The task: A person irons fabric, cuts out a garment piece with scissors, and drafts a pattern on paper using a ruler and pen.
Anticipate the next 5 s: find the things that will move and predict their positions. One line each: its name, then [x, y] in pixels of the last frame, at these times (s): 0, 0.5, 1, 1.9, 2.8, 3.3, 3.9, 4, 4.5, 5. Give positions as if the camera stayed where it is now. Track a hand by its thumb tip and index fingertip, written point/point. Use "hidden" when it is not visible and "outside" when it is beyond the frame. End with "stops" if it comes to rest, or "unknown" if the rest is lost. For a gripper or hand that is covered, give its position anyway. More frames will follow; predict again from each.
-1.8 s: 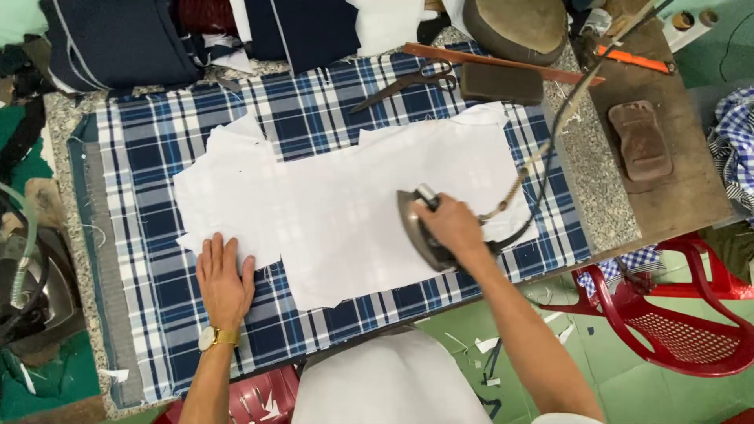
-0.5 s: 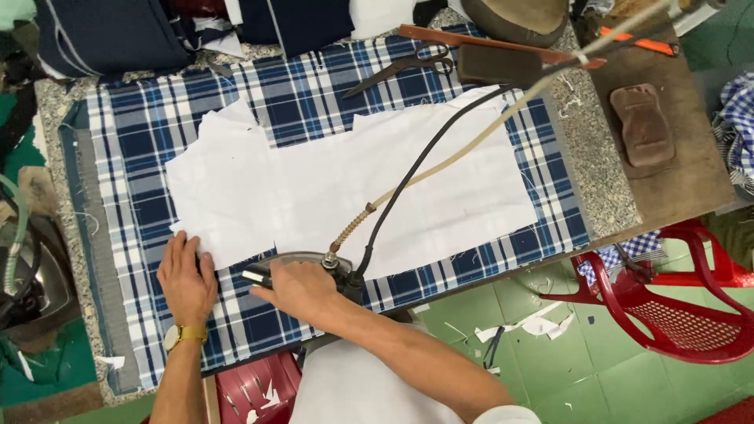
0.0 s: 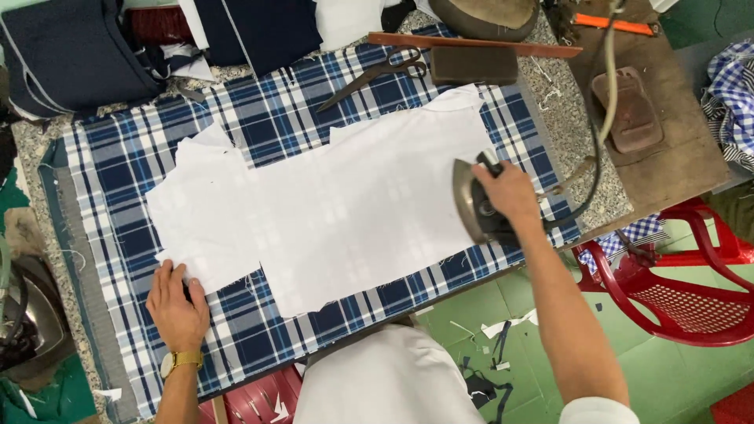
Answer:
steam iron with black handle: [485, 203] [464, 233] [453, 165] [331, 235] [432, 165] [425, 160] [425, 160] [425, 160] hidden hidden
left hand: [193, 282]/[183, 265] [192, 283]/[180, 267] [192, 281]/[182, 265] [189, 281]/[181, 267] outside [304, 413]/[289, 410] [306, 315]/[295, 317] [306, 308]/[295, 309] [307, 285]/[293, 285] [320, 270]/[309, 268]
right hand: [474, 170]/[489, 186] [448, 214]/[457, 221] [433, 137]/[451, 147] [283, 242]/[314, 233] [400, 152]/[426, 147] [377, 237]/[375, 218] [358, 317]/[347, 313] [357, 305]/[348, 299] [346, 253]/[342, 245] [347, 250]/[340, 245]

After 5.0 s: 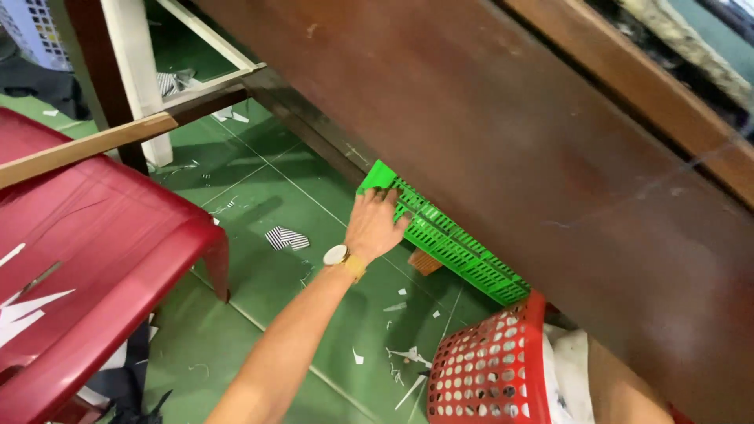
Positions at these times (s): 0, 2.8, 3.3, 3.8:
right hand: [443, 256]/[438, 243] outside outside outside

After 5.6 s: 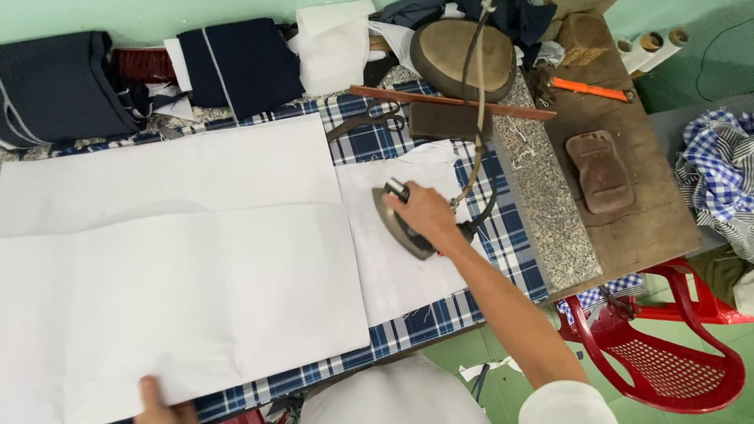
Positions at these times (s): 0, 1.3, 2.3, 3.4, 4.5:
steam iron with black handle: [412, 220] [426, 244] [382, 187] [467, 213] [467, 224]
large folded white paper sheet: [177, 265] [46, 229] [207, 85] stops
left hand: [185, 394]/[158, 372] [39, 375]/[29, 368] [225, 168]/[229, 169] [246, 251]/[223, 236] [171, 313]/[146, 299]
right hand: [387, 198]/[404, 204] [400, 227]/[416, 232] [352, 166]/[375, 179] [455, 178]/[473, 198] [456, 186]/[478, 208]

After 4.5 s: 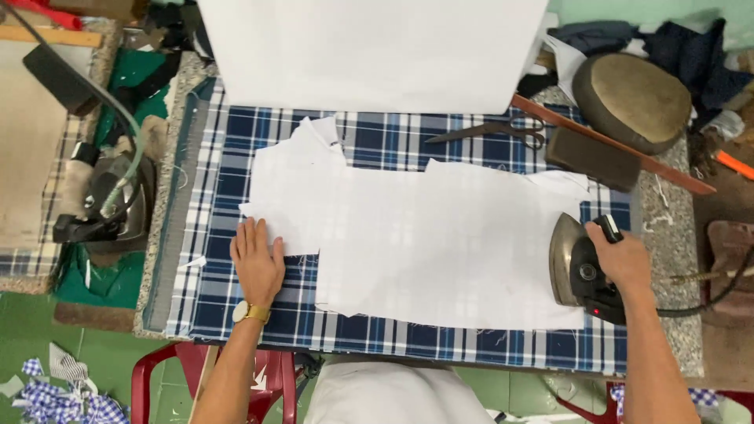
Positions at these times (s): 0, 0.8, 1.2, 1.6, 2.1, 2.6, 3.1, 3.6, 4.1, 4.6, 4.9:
steam iron with black handle: [584, 267] [330, 220] [385, 281] [555, 264] [682, 335] outside outside stops
large dark tailor's scissors: [491, 128] [491, 128] [491, 128] [491, 128] [491, 128] [491, 128] [491, 128] [491, 128] [494, 125] [526, 161] [606, 218]
left hand: [281, 240]/[265, 220] [237, 244]/[233, 238] [295, 243]/[275, 227] [393, 266]/[377, 247] [399, 286]/[378, 277] [387, 300]/[364, 300] [385, 318]/[364, 318] [389, 314]/[368, 306] [385, 314]/[369, 303] [389, 316]/[371, 306] [446, 345]/[435, 338]
right hand: [587, 226]/[600, 256] [278, 214]/[306, 220] [344, 280]/[365, 283] [540, 233]/[551, 251] [661, 307]/[671, 322] outside outside [624, 209]/[617, 192] [533, 143]/[515, 120] [549, 174]/[533, 153] [633, 255]/[613, 233]

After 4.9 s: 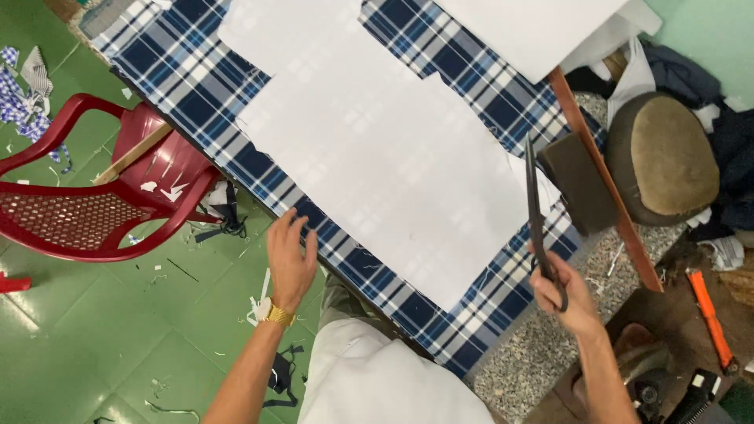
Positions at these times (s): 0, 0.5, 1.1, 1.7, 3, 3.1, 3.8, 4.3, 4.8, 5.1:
large dark tailor's scissors: [537, 233] [512, 358] [508, 364] [498, 354] [491, 350] [487, 347] [441, 308] [419, 297] [391, 279] [368, 262]
thin white fabric strip: hidden hidden hidden hidden hidden hidden [417, 297] [404, 291] [394, 280] [389, 274]
left hand: [314, 233]/[309, 219] [419, 316]/[416, 301] [447, 322]/[451, 331] [446, 315]/[451, 327] [442, 313]/[446, 325] [441, 314]/[445, 324] [436, 324]/[440, 332] stops
right hand: [532, 278]/[533, 252] [540, 393]/[508, 365] [536, 398]/[512, 377] [527, 392]/[507, 363] [514, 380]/[496, 359] [507, 373]/[490, 353] [472, 346]/[457, 331] [439, 329]/[431, 317] [404, 310]/[402, 314] [380, 291]/[387, 300]

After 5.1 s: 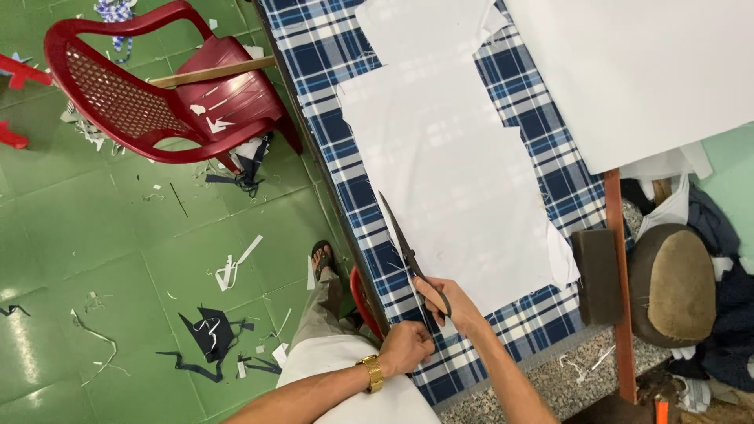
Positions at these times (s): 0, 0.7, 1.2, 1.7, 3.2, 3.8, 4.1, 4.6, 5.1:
large dark tailor's scissors: [408, 253] [391, 213] [381, 185] [369, 162] [488, 352] [514, 397] [514, 384] [517, 358] [520, 359]
thin white fabric strip: [409, 277] [405, 266] [405, 262] [396, 241] hidden hidden hidden hidden hidden
left hand: [431, 345]/[432, 350] [432, 346]/[431, 350] [432, 346]/[431, 348] [432, 344]/[431, 345] [363, 267]/[352, 235] [452, 349]/[472, 313] [444, 361]/[459, 334] [448, 362]/[466, 336] [447, 361]/[466, 335]
right hand: [412, 282]/[408, 295] [400, 229]/[383, 244] [389, 191]/[372, 216] [375, 165]/[365, 191] [489, 389]/[482, 368] outside [526, 423]/[513, 403] [529, 394]/[528, 378] [531, 393]/[530, 378]

